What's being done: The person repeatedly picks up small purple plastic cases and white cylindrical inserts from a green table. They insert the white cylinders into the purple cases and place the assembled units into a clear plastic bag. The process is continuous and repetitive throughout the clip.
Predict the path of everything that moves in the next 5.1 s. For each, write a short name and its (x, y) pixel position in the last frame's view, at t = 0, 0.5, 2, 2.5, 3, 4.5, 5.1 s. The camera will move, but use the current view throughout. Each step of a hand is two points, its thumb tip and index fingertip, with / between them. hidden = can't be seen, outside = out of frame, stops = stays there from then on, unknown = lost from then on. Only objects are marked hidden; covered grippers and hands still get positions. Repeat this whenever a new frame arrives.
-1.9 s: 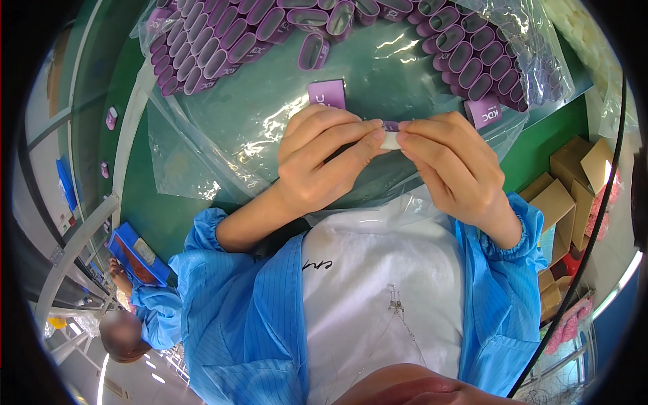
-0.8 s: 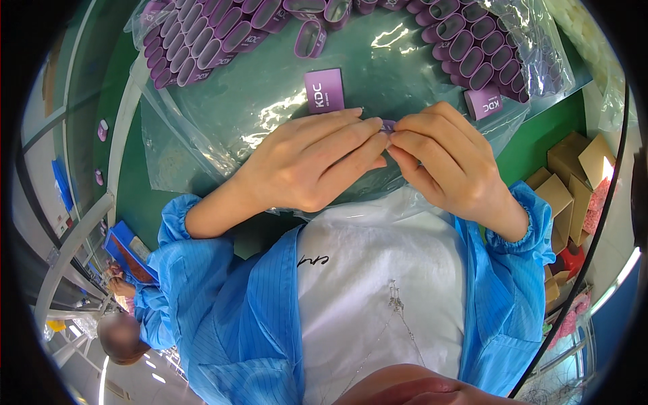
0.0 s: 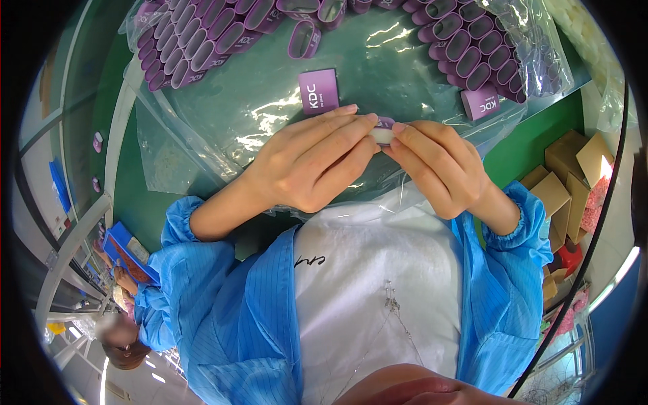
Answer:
purple plastic case: (385, 123) (116, 60) (96, 100) stops
white oval insert: (382, 136) (95, 67) (98, 100) stops
purple plastic case: (319, 91) (319, 91) (356, 122) (363, 121) (368, 122) (381, 130) (397, 176)
left hand: (367, 155)/(367, 133) (110, 84)/(92, 69) (360, 127)/(368, 103) (360, 128)/(372, 106) (363, 134)/(376, 109) (369, 132)/(376, 103) (391, 198)/(386, 149)
right hand: (400, 151)/(402, 138) (541, 27)/(550, 8) (386, 143)/(381, 119) (385, 151)/(379, 124) (399, 151)/(387, 129) (389, 140)/(380, 101) (412, 179)/(425, 156)

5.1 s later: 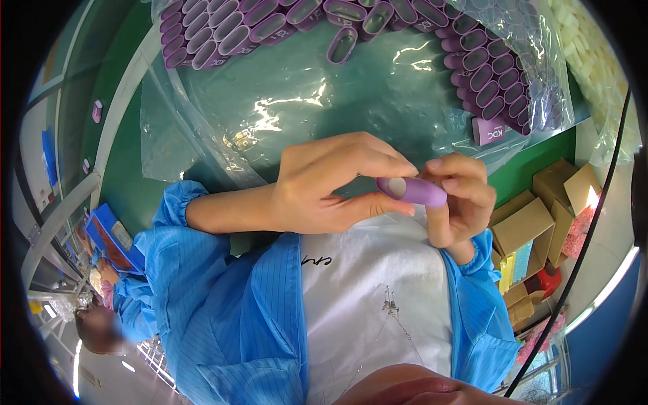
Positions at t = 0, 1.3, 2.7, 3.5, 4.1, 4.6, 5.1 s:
purple plastic case: (412, 190) (410, 167) (120, 60) (91, 113) stops
white oval insert: hidden hidden (122, 50) (94, 103) stops
purple plastic case: (342, 46) (342, 46) (342, 46) (359, 65) (354, 105) (356, 107) (360, 110)
left hand: (402, 210)/(407, 165) (413, 190)/(410, 155) (115, 57)/(127, 39) (363, 79)/(349, 63) (380, 105)/(389, 82) (365, 121)/(366, 93) (362, 122)/(367, 93)
right hand: (422, 194)/(438, 175) (419, 180)/(406, 161) (592, 139)/(583, 118) (559, 39)/(559, 30) (582, 72)/(582, 65) (412, 135)/(405, 103) (417, 140)/(410, 114)

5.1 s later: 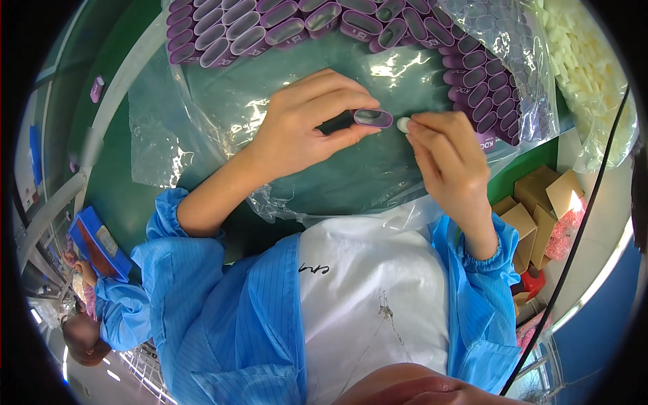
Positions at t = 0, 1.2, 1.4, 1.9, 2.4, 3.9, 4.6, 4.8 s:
purple plastic case: (373, 118) (362, 113) (369, 113) (354, 116) (374, 114) (104, 105) stops
white oval insert: (404, 125) (361, 113) (374, 112) (356, 113) (379, 118) (113, 85) stops
purple plastic case: hidden hidden hidden hidden hidden (227, 61) (362, 133) (367, 131)
white oval insert: hidden hidden hidden hidden hidden (504, 109) (369, 135) (362, 136)
left hand: (366, 130)/(375, 102) (367, 127)/(376, 103) (375, 127)/(383, 103) (370, 130)/(377, 107) (371, 131)/(377, 107) (220, 90)/(204, 82) (365, 138)/(380, 118) (365, 136)/(380, 118)
right hand: (417, 149)/(414, 125) (393, 137)/(387, 110) (402, 143)/(395, 112) (403, 139)/(400, 116) (399, 144)/(399, 129) (502, 120)/(518, 104) (392, 153)/(395, 134) (384, 160)/(388, 134)

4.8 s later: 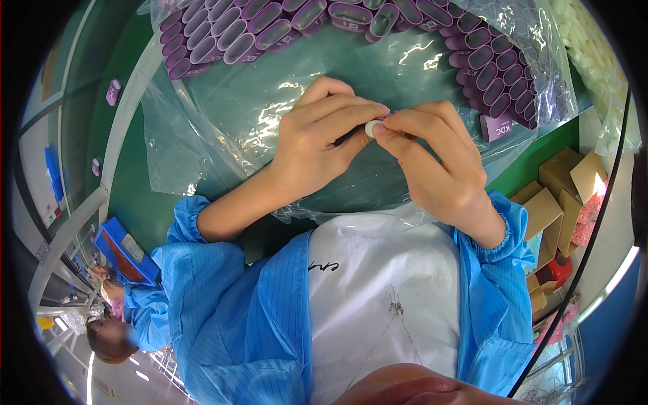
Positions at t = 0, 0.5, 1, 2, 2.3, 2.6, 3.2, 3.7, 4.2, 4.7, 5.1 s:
purple plastic case: (379, 124) (394, 122) (393, 122) (360, 116) (109, 45) (142, 51) stops
white oval insert: (374, 129) (389, 132) (379, 132) (349, 130) (115, 28) (149, 37) stops
white oval insert: hidden hidden hidden hidden hidden hidden (578, 81) (447, 140) (444, 139) (439, 136) (448, 144)
left hand: (372, 130)/(384, 110) (383, 139)/(389, 114) (373, 144)/(385, 124) (325, 121)/(338, 105) (102, 57)/(108, 41) (112, 45)/(114, 24) (473, 125)/(488, 113) (429, 142)/(454, 105) (434, 141)/(457, 112) (430, 140)/(455, 120) (432, 143)/(451, 129)
right hand: (392, 154)/(392, 128) (410, 157)/(409, 127) (404, 152)/(404, 127) (448, 121)/(466, 101) (574, 39)/(579, 41) (560, 32)/(568, 43) (573, 92)/(575, 86) (458, 150)/(462, 139) (452, 148)/(457, 140) (447, 160)/(461, 143) (456, 171)/(468, 144)

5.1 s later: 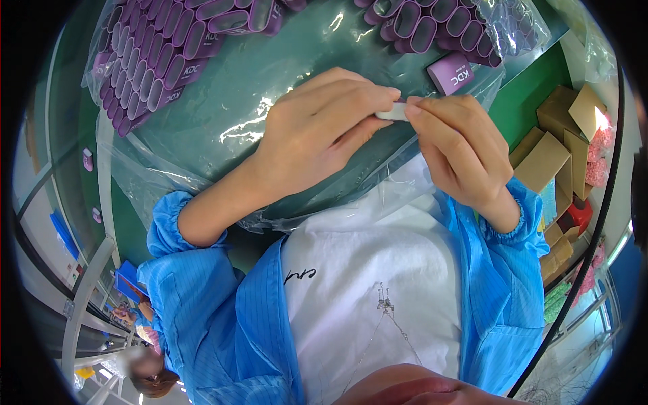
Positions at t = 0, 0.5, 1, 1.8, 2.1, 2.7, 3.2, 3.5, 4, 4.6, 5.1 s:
purple plastic case: (398, 102) (403, 99) (225, 61) (63, 188) stops
white oval insert: (394, 112) (397, 110) (199, 74) hidden hidden hidden hidden hidden hidden hidden hidden
purple plastic case: hidden hidden (413, 39) (413, 39) (416, 43) (387, 91) (405, 86) (401, 85) (367, 76) (82, 128) (58, 137)
white oval insert: hidden hidden hidden hidden (535, 48) (405, 88) (408, 95) (402, 95) (355, 90) (81, 117) (58, 126)
left hand: (378, 117)/(389, 95) (379, 120)/(386, 105) (170, 99)/(152, 75) (312, 63)/(315, 31) (401, 76)/(414, 63) (377, 99)/(394, 65) (379, 105)/(393, 85) (377, 106)/(391, 87) (306, 102)/(308, 86) (75, 126)/(75, 113) (375, 63)/(378, 35)
right hand: (417, 140)/(415, 107) (416, 143)/(414, 113) (519, 32)/(526, 16) outside (483, 59)/(488, 38) (410, 109)/(408, 90) (427, 120)/(418, 88) (423, 121)/(418, 94) (459, 75)/(479, 61) unknown

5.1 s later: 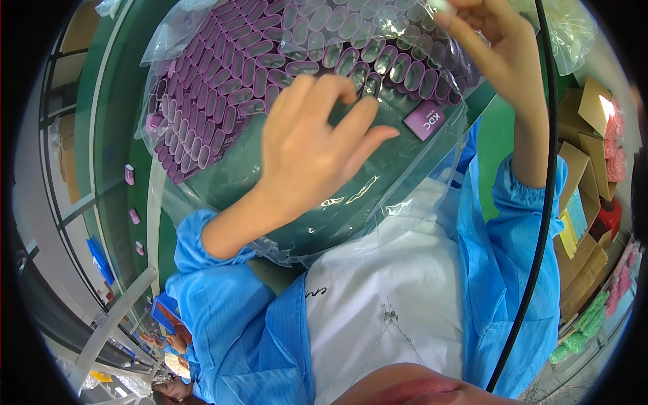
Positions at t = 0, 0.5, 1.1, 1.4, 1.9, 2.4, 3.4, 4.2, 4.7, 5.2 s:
purple plastic case: (372, 87) (357, 138) (348, 145) (361, 138) (363, 137) (364, 139) (130, 166) stops
white oval insert: (440, 6) (369, 148) (351, 147) (358, 145) (364, 147) (362, 146) (129, 157) (130, 162) stops
purple plastic case: hidden (357, 77) (357, 77) (357, 77) (357, 77) (357, 77) (357, 77) (357, 81) (346, 92) (352, 100)
white oval insert: hidden hidden hidden hidden hidden hidden hidden (394, 45) (353, 96) (359, 102)
left hand: (360, 125)/(353, 105) (355, 152)/(351, 122) (358, 152)/(352, 131) (360, 160)/(355, 148) (351, 159)/(353, 147) (351, 161)/(354, 147) (124, 167)/(117, 146) (359, 100)/(348, 79) (351, 105)/(337, 79) (350, 112)/(343, 82)
right hand: (436, 13)/(436, 3) (389, 153)/(381, 140) (385, 160)/(370, 137) (381, 157)/(373, 138) (382, 155)/(379, 142) (378, 156)/(376, 144) outside (400, 55)/(390, 35) (379, 107)/(358, 88) (395, 114)/(374, 93)

